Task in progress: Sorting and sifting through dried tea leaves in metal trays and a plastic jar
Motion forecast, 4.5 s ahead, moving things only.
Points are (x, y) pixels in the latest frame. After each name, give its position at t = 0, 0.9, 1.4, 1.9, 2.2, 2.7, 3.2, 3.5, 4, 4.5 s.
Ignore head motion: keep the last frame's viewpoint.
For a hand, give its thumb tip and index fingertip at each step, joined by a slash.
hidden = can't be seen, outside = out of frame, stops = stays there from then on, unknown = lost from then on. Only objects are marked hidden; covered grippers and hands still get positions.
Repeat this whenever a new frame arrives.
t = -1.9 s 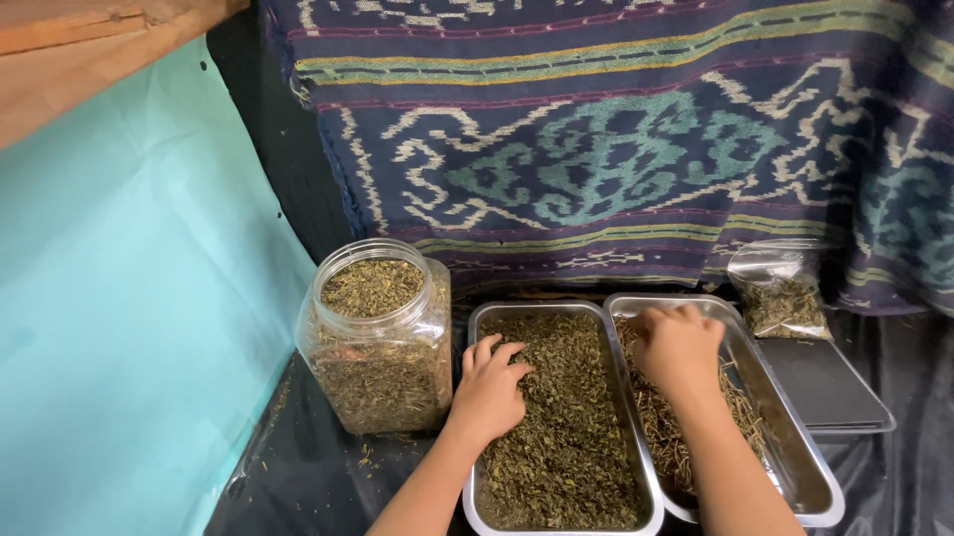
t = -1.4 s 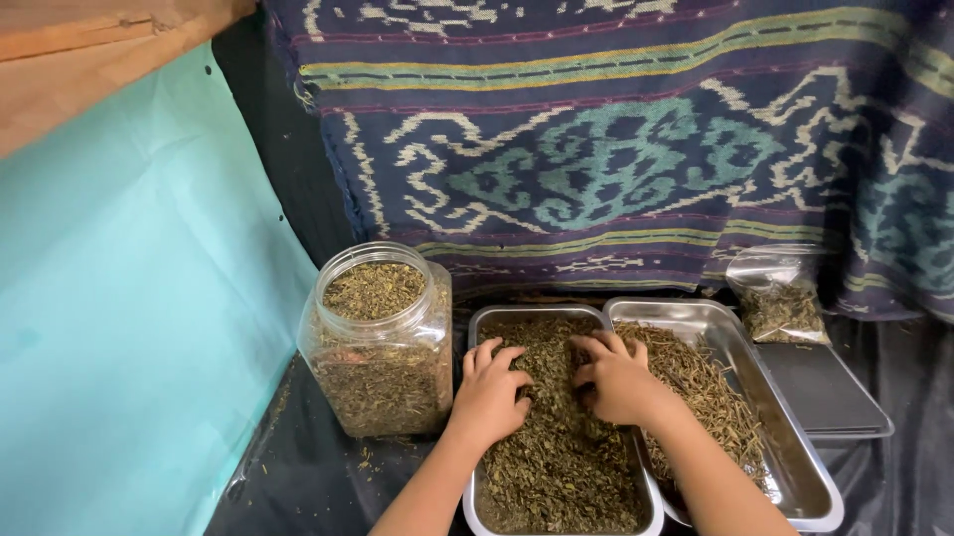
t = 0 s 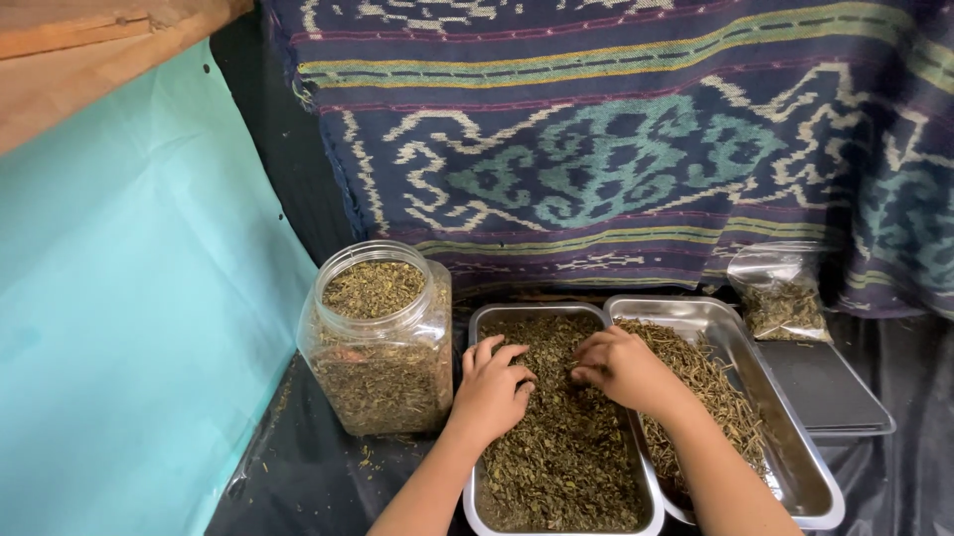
left hand: (530, 387)/(531, 382) (527, 400)/(526, 391) (526, 392)/(524, 392) (541, 390)/(528, 390) (557, 429)/(534, 392) (534, 384)/(525, 381) (507, 371)/(526, 344) (505, 375)/(525, 335) (512, 369)/(528, 351) (514, 372)/(527, 365)
right hand: (572, 379)/(576, 376) (602, 376)/(597, 371) (590, 375)/(579, 364) (602, 406)/(597, 402) (588, 445)/(593, 415) (581, 421)/(581, 410) (557, 404)/(558, 396) (535, 421)/(530, 407) (572, 382)/(579, 379) (556, 399)/(564, 391)

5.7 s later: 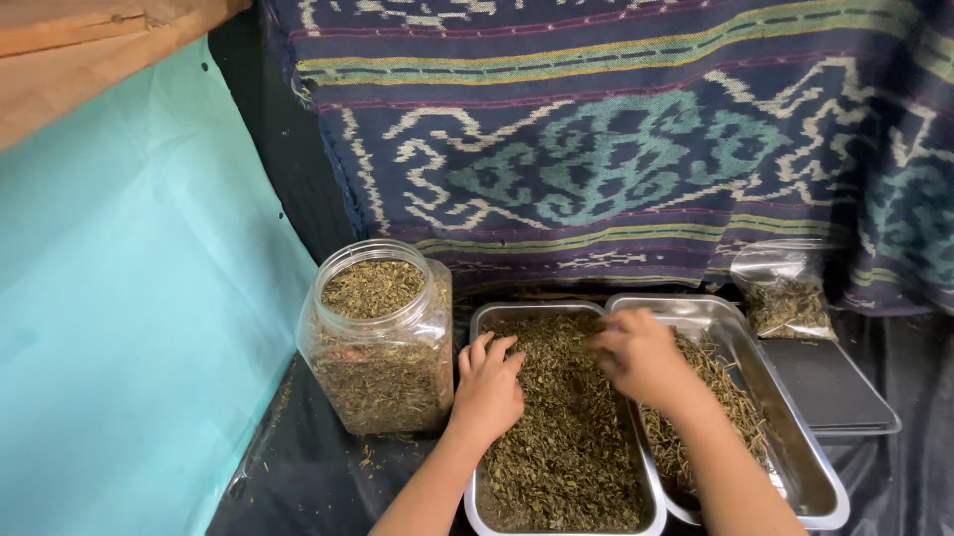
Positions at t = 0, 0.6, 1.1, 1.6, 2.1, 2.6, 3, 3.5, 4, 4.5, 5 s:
left hand: (509, 383)/(520, 360) (525, 383)/(522, 381) (533, 375)/(526, 378) (527, 377)/(524, 377) (511, 375)/(522, 360) (513, 376)/(518, 369) (525, 383)/(523, 377) (539, 379)/(537, 378) (516, 377)/(527, 358) (511, 389)/(516, 364) (524, 385)/(526, 377)
right hand: (601, 357)/(594, 349) (578, 386)/(587, 380) (562, 381)/(561, 373) (574, 380)/(584, 378) (641, 339)/(664, 343) (580, 398)/(583, 382) (579, 402)/(584, 388) (553, 388)/(558, 379) (652, 341)/(666, 337) (605, 390)/(596, 373) (558, 384)/(549, 371)

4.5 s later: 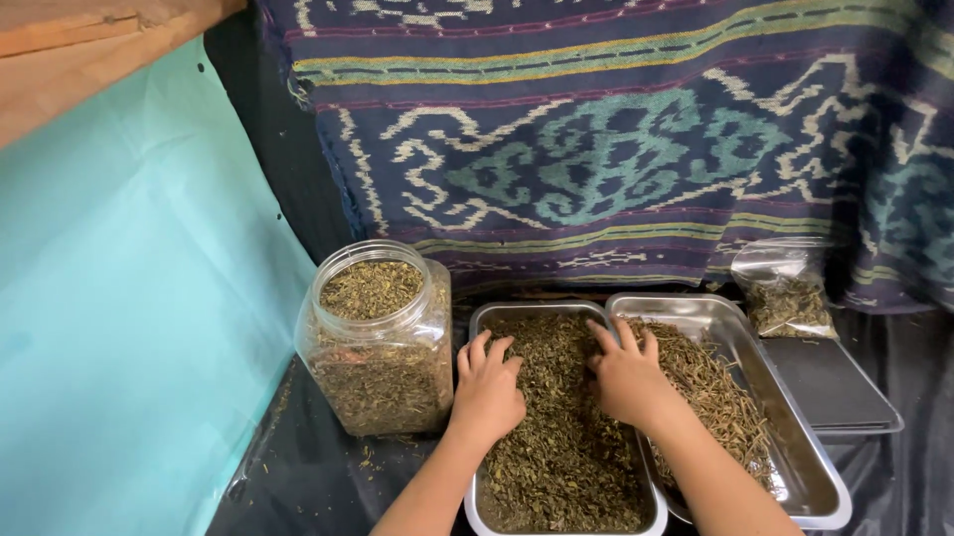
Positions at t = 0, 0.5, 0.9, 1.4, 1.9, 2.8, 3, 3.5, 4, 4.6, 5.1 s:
left hand: (510, 391)/(516, 366) (524, 387)/(525, 379) (528, 387)/(526, 381) (528, 387)/(529, 384) (527, 383)/(527, 383) (552, 388)/(532, 377) (546, 406)/(530, 382) (535, 395)/(526, 375) (508, 379)/(522, 356) (523, 406)/(524, 371) (518, 406)/(521, 381)
right hand: (605, 391)/(596, 374) (557, 386)/(549, 373) (555, 386)/(560, 379) (562, 384)/(563, 385) (578, 384)/(581, 380) (641, 356)/(648, 340) (587, 376)/(583, 370) (563, 392)/(560, 383) (583, 367)/(581, 363) (583, 376)/(580, 363) (549, 392)/(555, 383)

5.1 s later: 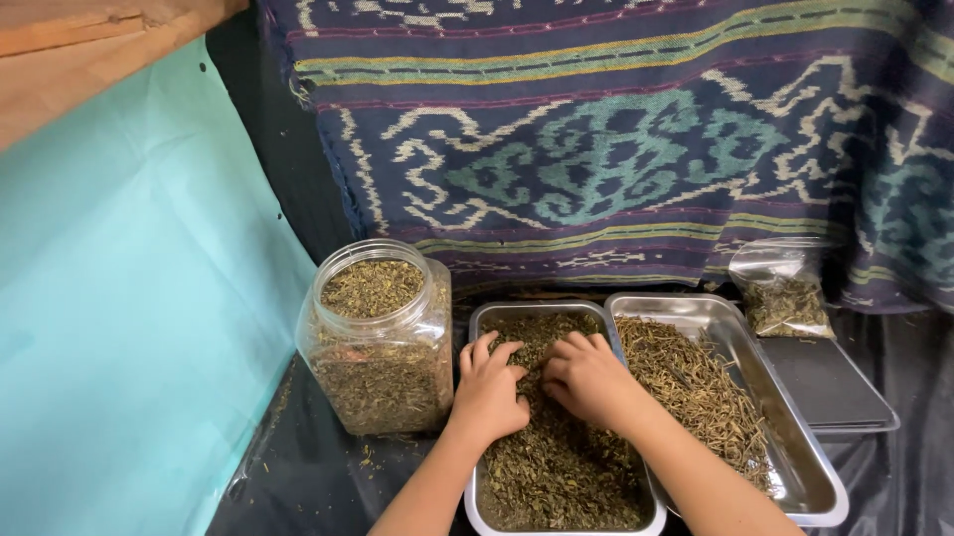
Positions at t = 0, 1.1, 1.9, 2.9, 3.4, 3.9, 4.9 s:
left hand: (518, 404)/(521, 379) (520, 400)/(521, 382) (527, 399)/(519, 383) (562, 430)/(530, 377) (543, 418)/(530, 384) (545, 416)/(529, 379) (538, 399)/(527, 378)
right hand: (549, 390)/(556, 381) (550, 397)/(554, 393) (551, 397)/(549, 389) (642, 354)/(638, 343) (550, 398)/(545, 382) (580, 366)/(585, 364) (559, 382)/(556, 374)

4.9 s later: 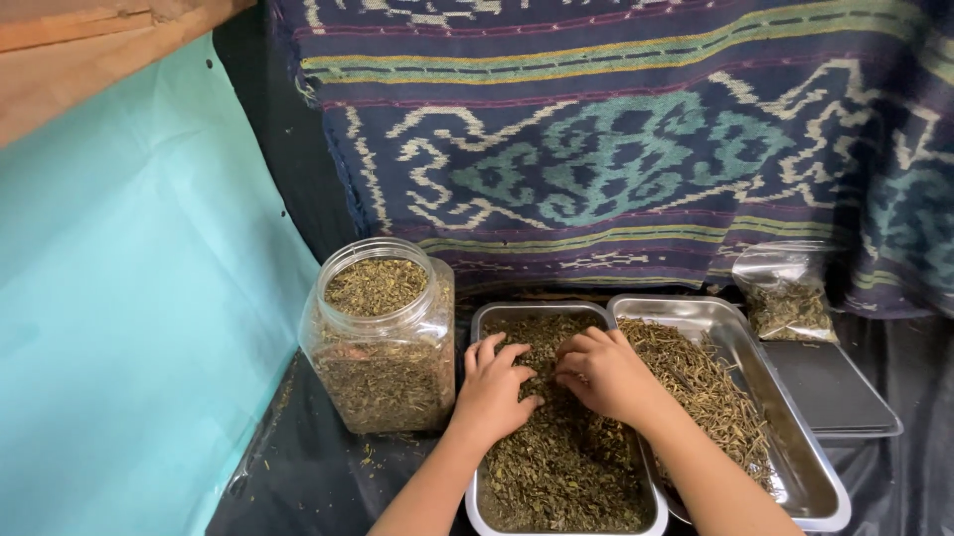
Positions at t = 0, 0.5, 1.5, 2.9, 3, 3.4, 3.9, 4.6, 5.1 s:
left hand: (539, 399)/(529, 378) (505, 375)/(525, 356) (503, 381)/(525, 343) (531, 383)/(529, 351) (533, 402)/(533, 352) (532, 400)/(527, 362) (557, 401)/(544, 374) (551, 406)/(543, 372) (513, 383)/(536, 356)
right hand: (561, 383)/(558, 375) (644, 362)/(642, 340) (569, 463)/(550, 452) (596, 355)/(580, 338) (619, 356)/(600, 340) (595, 375)/(582, 366) (592, 381)/(593, 374) (575, 392)/(560, 371) (574, 384)/(558, 366)

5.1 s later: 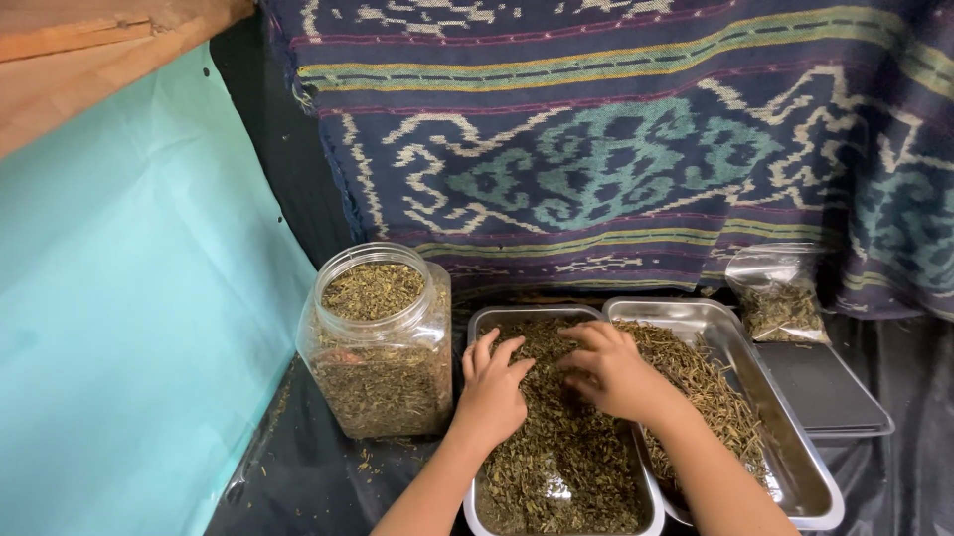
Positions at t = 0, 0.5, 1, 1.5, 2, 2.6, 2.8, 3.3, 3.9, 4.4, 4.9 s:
left hand: (510, 388)/(532, 360) (528, 403)/(522, 369) (513, 401)/(524, 385) (525, 397)/(525, 386) (530, 394)/(528, 388) (536, 405)/(533, 399) (540, 395)/(536, 396) (547, 423)/(545, 382) (536, 370)/(546, 357) (383, 264)/(389, 257) (454, 294)/(476, 297)
right hand: (571, 388)/(555, 369) (567, 392)/(554, 373) (568, 390)/(559, 377) (554, 395)/(549, 388) (562, 396)/(551, 373) (543, 407)/(546, 395) (558, 385)/(558, 380) (559, 383)/(558, 376) (559, 385)/(559, 378) stops

